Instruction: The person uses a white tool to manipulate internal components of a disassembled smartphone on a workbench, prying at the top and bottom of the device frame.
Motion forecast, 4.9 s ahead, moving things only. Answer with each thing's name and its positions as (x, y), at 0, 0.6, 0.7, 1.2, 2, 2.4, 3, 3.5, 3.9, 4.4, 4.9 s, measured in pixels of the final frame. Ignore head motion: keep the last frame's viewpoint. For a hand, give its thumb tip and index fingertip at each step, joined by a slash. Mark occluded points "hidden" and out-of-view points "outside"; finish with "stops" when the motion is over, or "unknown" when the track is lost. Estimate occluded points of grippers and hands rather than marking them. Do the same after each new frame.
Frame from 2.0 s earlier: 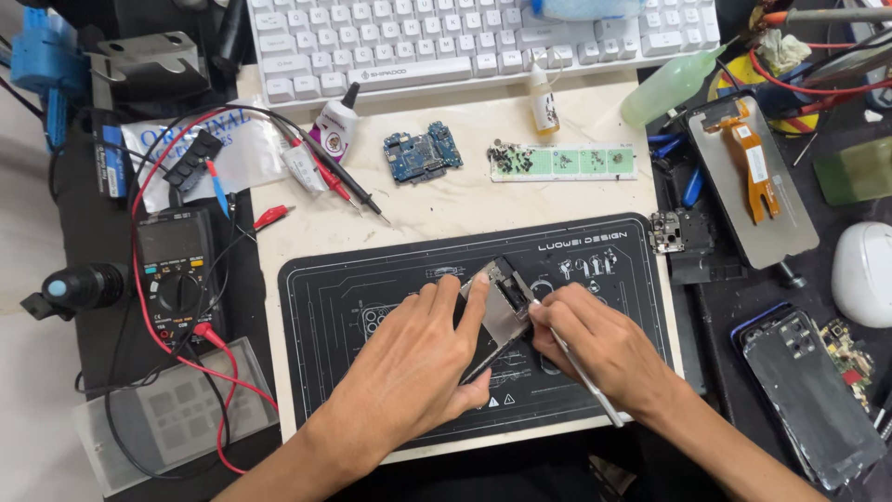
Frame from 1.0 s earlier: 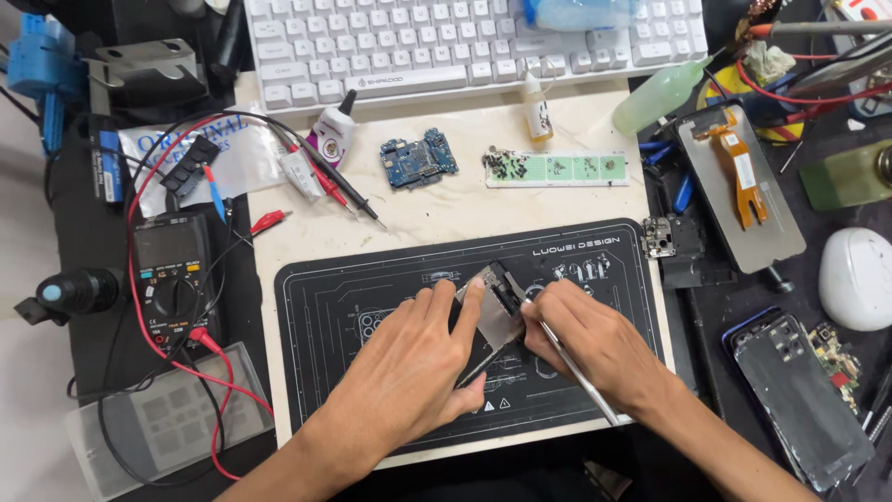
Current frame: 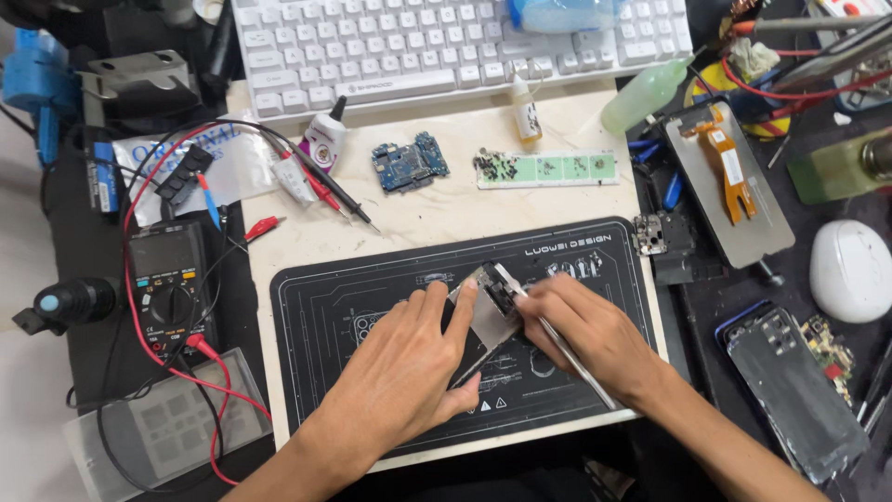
silver-white precision knife: (559, 342) (576, 344) (578, 345) (565, 357) (564, 358) (561, 355) (554, 345) (586, 385) (596, 391) (585, 388) (588, 382)
left hand: (479, 390)/(461, 283) (475, 390)/(459, 284) (477, 391)/(461, 281) (477, 391)/(459, 282) (475, 387)/(459, 282) (474, 391)/(460, 285) (474, 386)/(459, 284) (477, 389)/(462, 280) (481, 386)/(463, 280) (499, 385)/(464, 285) (493, 387)/(463, 289)
right hand: (527, 327)/(528, 304) (552, 327)/(553, 305) (547, 324)/(555, 311) (524, 332)/(534, 316) (526, 339)/(536, 322) (521, 328)/(530, 308) (518, 328)/(525, 307) (546, 362)/(557, 346) (550, 365)/(563, 349) (547, 362)/(560, 347) (544, 361)/(555, 343)

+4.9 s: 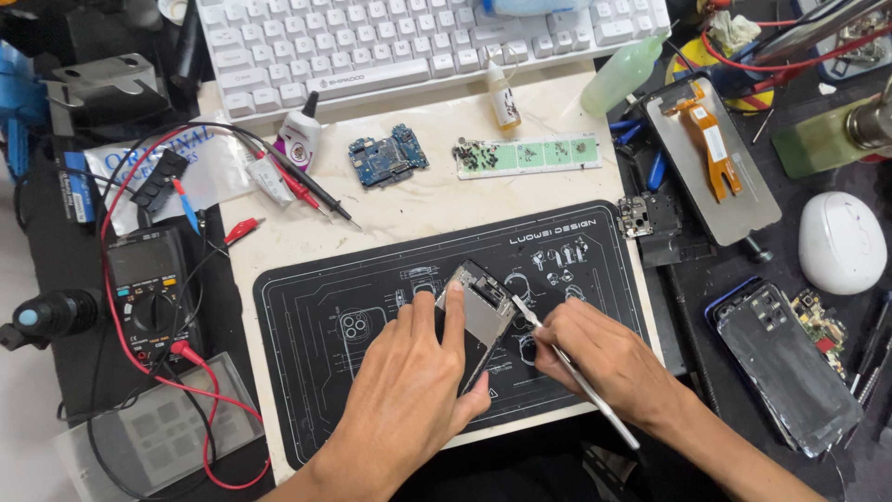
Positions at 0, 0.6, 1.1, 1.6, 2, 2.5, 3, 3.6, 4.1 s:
disassembled smartphone frame: (467, 343) (465, 341) (464, 339) (462, 341) (457, 325) (453, 315) (455, 333) (494, 344) (501, 349)
silver-white precision knife: (576, 372) (583, 377) (581, 374) (576, 368) (557, 333) (562, 332) (575, 332) (585, 330) (600, 327)
left hand: (481, 382)/(448, 284) (476, 383)/(449, 282) (475, 379)/(451, 280) (476, 381)/(450, 275) (473, 367)/(446, 258) (469, 357)/(441, 250) (456, 328)/(455, 257) (469, 345)/(496, 301) (458, 351)/(490, 308)
right hand: (532, 353)/(542, 335) (537, 355)/(546, 334) (538, 353)/(549, 335) (535, 348)/(547, 336) (521, 322)/(528, 302) (525, 321)/(536, 303) (526, 310)/(532, 295) (552, 310)/(563, 296) (578, 320)/(560, 247)

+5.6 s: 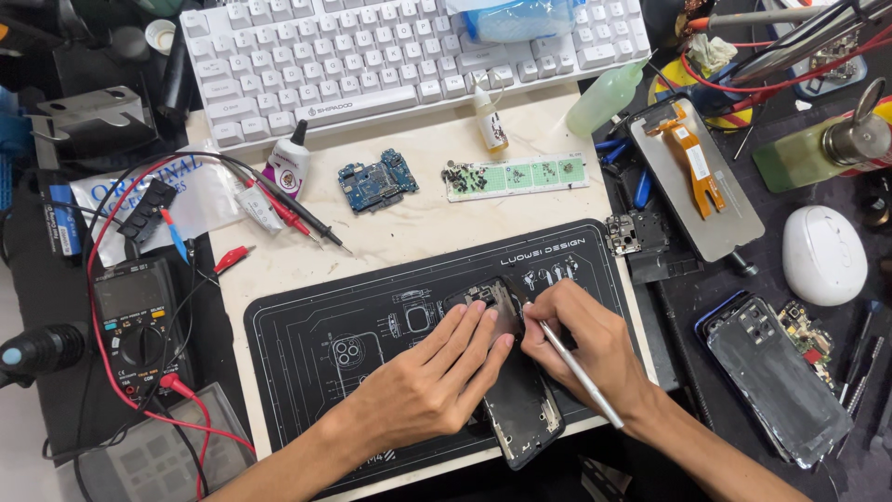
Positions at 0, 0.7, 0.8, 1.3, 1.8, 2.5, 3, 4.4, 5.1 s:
disassembled smartphone frame: (511, 376) (454, 365) (445, 359) (501, 378) (499, 379) (460, 363) (477, 372) (434, 347) (428, 344)
silver-white precision knife: (570, 361) (566, 345) (565, 336) (563, 360) (564, 362) (563, 336) (581, 355) (580, 326) (575, 331)
left hand: (471, 372)/(498, 330) (442, 364)/(461, 340) (442, 361)/(459, 342) (464, 365)/(493, 331) (467, 365)/(493, 331) (445, 360)/(476, 336) (451, 368)/(482, 336) (414, 332)/(465, 323) (413, 330)/(463, 319)
right hand: (524, 328)/(536, 311) (525, 332)/(522, 307) (528, 328)/(525, 305) (519, 327)/(533, 316) (520, 329)/(534, 319) (521, 320)/(527, 305) (528, 320)/(539, 305) (531, 304)/(532, 291) (529, 316)/(533, 299)

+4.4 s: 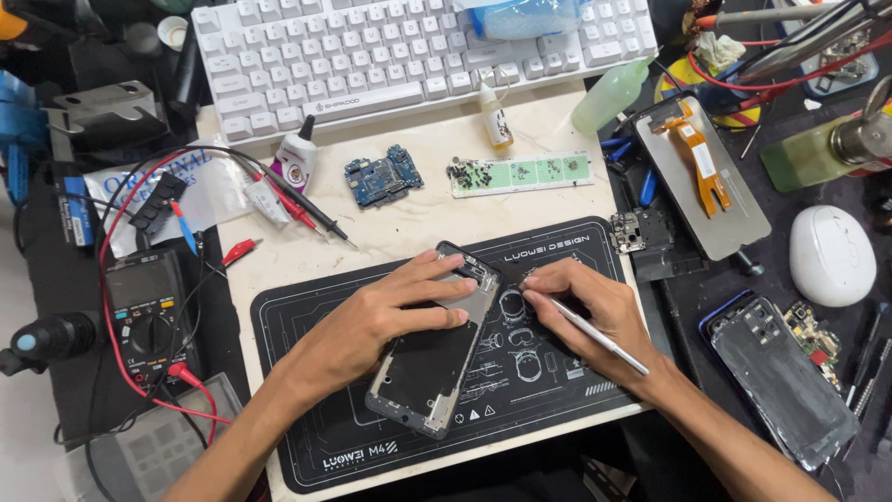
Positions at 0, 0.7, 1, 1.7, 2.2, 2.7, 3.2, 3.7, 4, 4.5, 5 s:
disassembled smartphone frame: (435, 342) (429, 339) (426, 338) (434, 340) (430, 341) (429, 342) (430, 341) (434, 343) (406, 302) (398, 230) (432, 291)
silver-white precision knife: (581, 323) (576, 328) (576, 324) (575, 326) (571, 326) (574, 326) (552, 313) (572, 308) (609, 296) (605, 297) (573, 346)
left hand: (416, 327)/(466, 318) (415, 325)/(464, 314) (429, 343)/(461, 316) (415, 325)/(465, 315) (413, 323)/(462, 314) (409, 326)/(459, 314) (415, 330)/(460, 317) (411, 330)/(462, 319) (433, 325)/(451, 299) (417, 274)/(419, 256) (446, 314)/(455, 290)
right hand: (532, 301)/(533, 288) (531, 312)/(534, 296) (531, 314)/(528, 295) (527, 308)/(533, 298) (522, 307)/(530, 297) (521, 308)/(528, 296) (503, 295)/(510, 286) (516, 279)/(521, 264) (563, 249)/(565, 243) (566, 250)/(555, 243) (507, 316)/(508, 293)

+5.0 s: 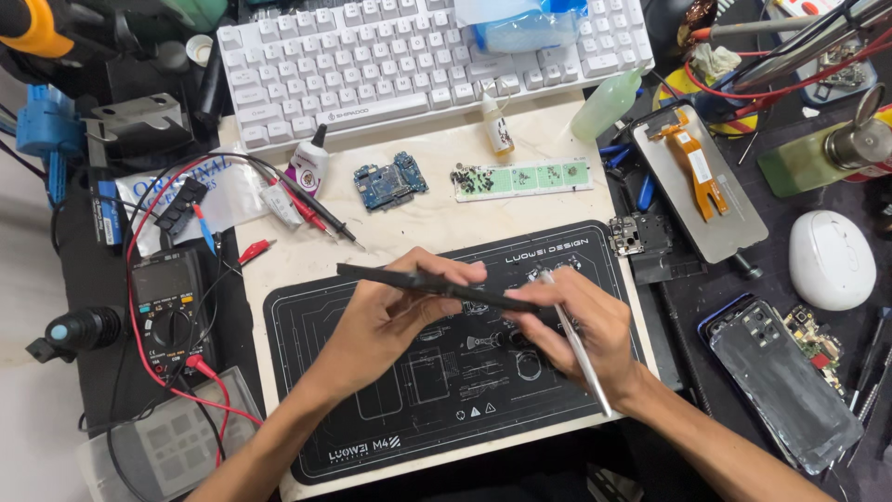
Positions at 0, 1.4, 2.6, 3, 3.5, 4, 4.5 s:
disassembled smartphone frame: (439, 289) (434, 307) (429, 306) (426, 298) (425, 292) (426, 294) (435, 301)
silver-white precision knife: (576, 344) (573, 374) (565, 385) (563, 385) (559, 383) (588, 375) (583, 381)
left hand: (451, 310)/(460, 287) (466, 323)/(470, 323) (460, 315)/(459, 337) (455, 309)/(462, 319) (454, 299)/(459, 305) (455, 304)/(459, 314) (470, 317)/(471, 330)
right hand: (511, 315)/(512, 293) (534, 346)/(548, 329) (520, 346)/(537, 334) (519, 347)/(532, 337) (520, 350)/(533, 337) (540, 340)/(542, 327) (532, 339)/(544, 335)

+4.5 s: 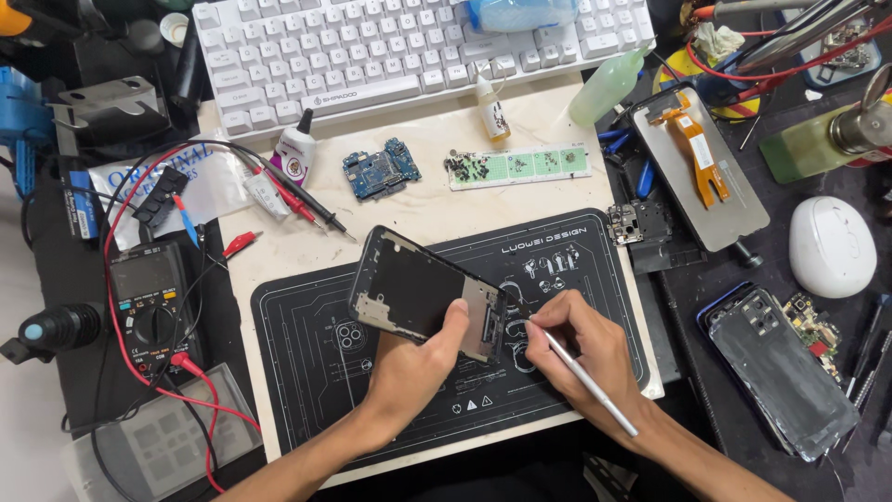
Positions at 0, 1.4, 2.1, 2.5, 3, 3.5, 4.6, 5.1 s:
disassembled smartphone frame: (426, 294) (419, 283) (419, 288) (419, 288) (418, 281) (418, 279) (417, 274) (420, 282)
silver-white precision knife: (578, 372) (561, 378) (560, 379) (561, 379) (559, 376) (565, 379) (560, 360) (578, 370)
left hand: (462, 310)/(464, 323) (450, 294)/(453, 306) (452, 299)/(450, 322) (453, 303)/(453, 330) (450, 292)/(447, 309) (448, 291)/(448, 305) (447, 285)/(449, 296) (453, 297)/(453, 315)
right hand: (526, 331)/(539, 327) (517, 347)/(530, 333) (516, 344)/(529, 330) (516, 345)/(528, 332) (517, 350)/(529, 328) (518, 350)/(531, 331) (517, 331)/(524, 315) (525, 335)/(538, 322)

